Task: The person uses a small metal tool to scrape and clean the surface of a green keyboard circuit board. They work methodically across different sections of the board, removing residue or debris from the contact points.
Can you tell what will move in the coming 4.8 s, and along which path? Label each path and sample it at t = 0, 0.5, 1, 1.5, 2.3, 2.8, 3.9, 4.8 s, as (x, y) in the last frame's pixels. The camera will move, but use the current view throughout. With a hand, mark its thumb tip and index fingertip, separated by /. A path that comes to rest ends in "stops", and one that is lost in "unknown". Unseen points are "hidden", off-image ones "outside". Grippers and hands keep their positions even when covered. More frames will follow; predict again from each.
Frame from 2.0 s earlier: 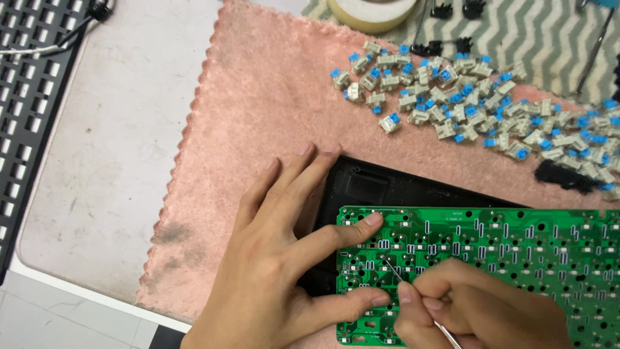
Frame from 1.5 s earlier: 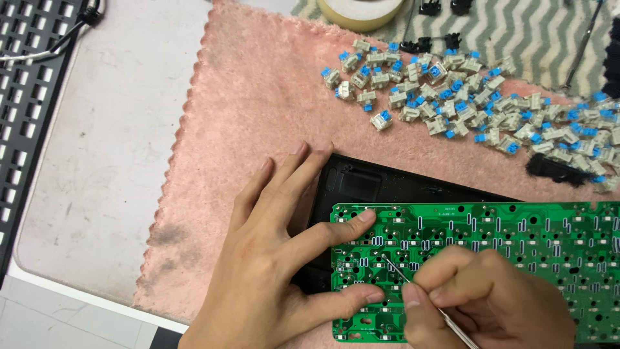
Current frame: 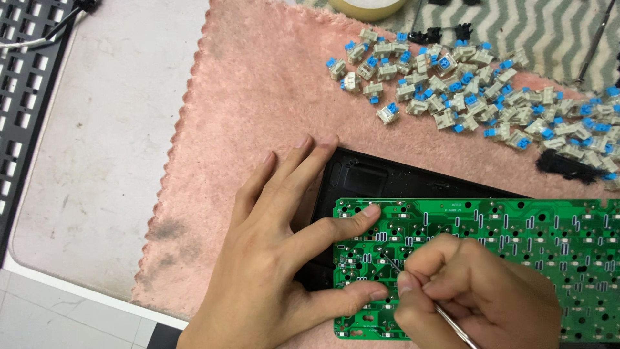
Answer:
green keyboard circuit board: (504, 252) (504, 253) (514, 254) (510, 253) (511, 252) (499, 259) (496, 257) (513, 244)
small metal screwdriver: (439, 309) (441, 310) (444, 312) (441, 311) (448, 316) (422, 318) (422, 318) (456, 304)
right hand: (402, 271)/(444, 311) (403, 277)/(443, 313) (404, 279)/(448, 317) (400, 273)/(441, 313) (407, 276)/(432, 305) (395, 272)/(431, 335) (395, 277)/(429, 332) (423, 289)/(454, 264)

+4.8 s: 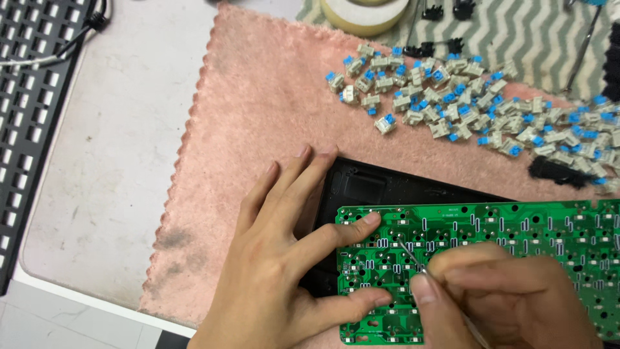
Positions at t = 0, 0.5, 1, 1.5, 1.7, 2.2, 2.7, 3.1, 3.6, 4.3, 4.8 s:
green keyboard circuit board: (504, 247) (501, 258) (484, 254) (480, 250) (477, 248) (476, 247) (476, 249) (475, 248) (457, 279) (480, 269) (463, 273)
small metal screwdriver: (453, 305) (424, 319) (432, 311) (427, 302) (425, 300) (423, 304) (425, 306) (431, 307) (467, 296) (458, 294) (510, 266)
left hand: (386, 299)/(374, 223) (385, 291)/(373, 225) (380, 294)/(370, 225) (376, 290)/(366, 225) (373, 290)/(367, 226) (375, 284)/(371, 224) (374, 286)/(371, 225) (376, 286)/(371, 223) (354, 282)/(369, 208) (378, 280)/(359, 199) (343, 236)/(342, 180)
right hand: (422, 292)/(450, 268) (392, 272)/(419, 314) (404, 266)/(427, 315) (392, 263)/(423, 304) (391, 257)/(426, 307) (399, 262)/(429, 311) (402, 264)/(429, 311) (404, 274)/(424, 309) (406, 266)/(460, 304) (405, 267)/(473, 297) (450, 238)/(462, 264)

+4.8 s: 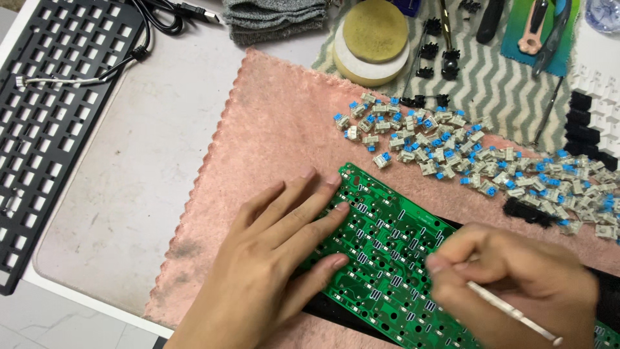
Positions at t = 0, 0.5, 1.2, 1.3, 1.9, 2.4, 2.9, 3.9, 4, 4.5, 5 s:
green keyboard circuit board: (446, 296) (475, 304) (487, 333) (462, 323) (431, 278) stops
small metal screwdriver: (484, 294) (591, 300) (568, 346) (537, 343) (447, 310) (449, 313) stops
left hand: (346, 258)/(348, 210) (364, 317)/(357, 197) outside/(401, 248) (418, 340)/(397, 258) (410, 312)/(391, 253) (411, 305)/(391, 250) stops
right hand: (436, 267)/(445, 290) (513, 253)/(579, 297) (489, 303)/(527, 342) (463, 295)/(489, 338) (422, 264)/(456, 313) (422, 266)/(448, 306) (423, 268)/(441, 310) (422, 263)/(453, 316) (426, 269)/(442, 308) stops

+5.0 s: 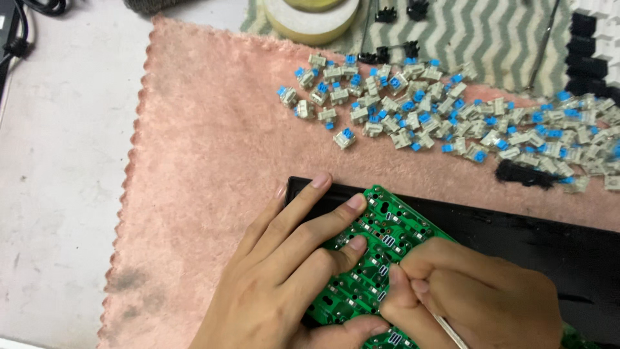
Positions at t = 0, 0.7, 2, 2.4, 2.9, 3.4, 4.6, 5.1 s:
green keyboard circuit board: (405, 287) (403, 286) (495, 321) outside outside outside outside (464, 317)
small metal screwdriver: (438, 318) (434, 316) outside outside (473, 309) (476, 333) outside (509, 313)
small black cloth scrap: (526, 174) (526, 174) (526, 174) (518, 167) (387, 257) hidden (521, 187) (521, 187)
left hand: (388, 322)/(360, 255) (390, 321)/(359, 258) (401, 338)/(366, 267) outside/(398, 256) outside/(376, 225) outside/(373, 225) (412, 344)/(389, 224) (415, 325)/(375, 224)
right hand: (404, 263)/(430, 313) (399, 254)/(437, 318) outside/(607, 185) (544, 196)/(580, 202) (420, 301)/(464, 347) (410, 327)/outside outside/(605, 298) (445, 290)/(462, 294)

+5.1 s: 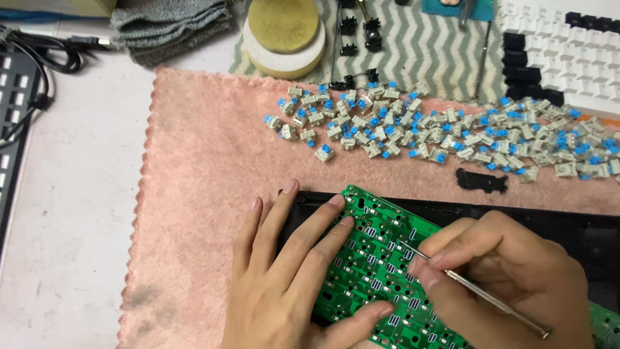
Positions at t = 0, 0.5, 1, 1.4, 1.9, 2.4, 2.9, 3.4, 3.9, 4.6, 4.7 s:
green keyboard circuit board: (431, 291) (422, 269) (424, 272) (416, 262) (412, 255) (416, 257) (422, 258) (419, 267) (403, 293) stops
small metal screwdriver: (472, 286) (429, 288) (435, 289) (416, 284) (414, 285) (413, 282) (413, 282) (425, 290) (427, 291) (415, 268) (424, 272)
left hand: (394, 305)/(352, 222) (385, 294)/(350, 217) (384, 291)/(349, 218) (375, 286)/(348, 222) (375, 279)/(320, 205) (380, 276)/(320, 207) (381, 277)/(321, 206) (379, 295)/(321, 208) outside/(293, 243) (341, 318)/(309, 237) (343, 321)/(308, 237)
right hand: (420, 274)/(433, 275) (379, 257)/(421, 283) (377, 263)/(441, 292) (378, 249)/(424, 284) (378, 243)/(419, 286) (378, 241)/(430, 281) (375, 243)/(426, 281) (376, 251)/(419, 296) (369, 256)/(416, 298) (368, 268)/(392, 262) (382, 267)/(405, 268)

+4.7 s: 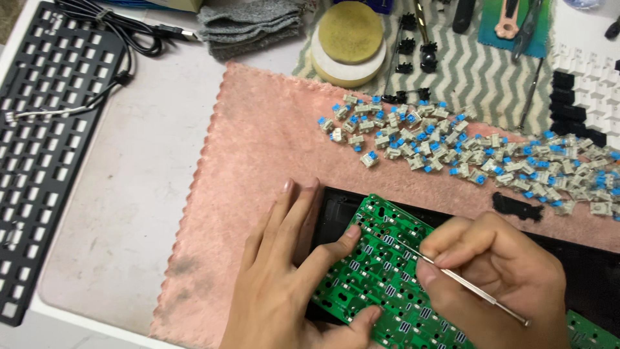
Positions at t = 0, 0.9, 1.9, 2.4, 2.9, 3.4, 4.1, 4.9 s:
green keyboard circuit board: (444, 295) (444, 270) (436, 272) (444, 277) (446, 276) (447, 280) (454, 285) (452, 286)
small metal screwdriver: (463, 282) (453, 293) (467, 289) (475, 288) (434, 303) (435, 306) (444, 307) (449, 306)
left hand: (381, 315)/(356, 233) (407, 296)/(384, 259) (391, 271)/(390, 266) (392, 272)/(389, 267) (391, 273)/(390, 265) (391, 273)/(391, 265) (424, 320)/(395, 270) (429, 323)/(394, 270)
right hand: (420, 272)/(444, 275) (424, 263)/(456, 294) (449, 257)/(489, 255) (436, 297)/(451, 261) (409, 259)/(441, 314) (409, 264)/(443, 310) (409, 262)/(454, 305) (406, 263)/(456, 300)

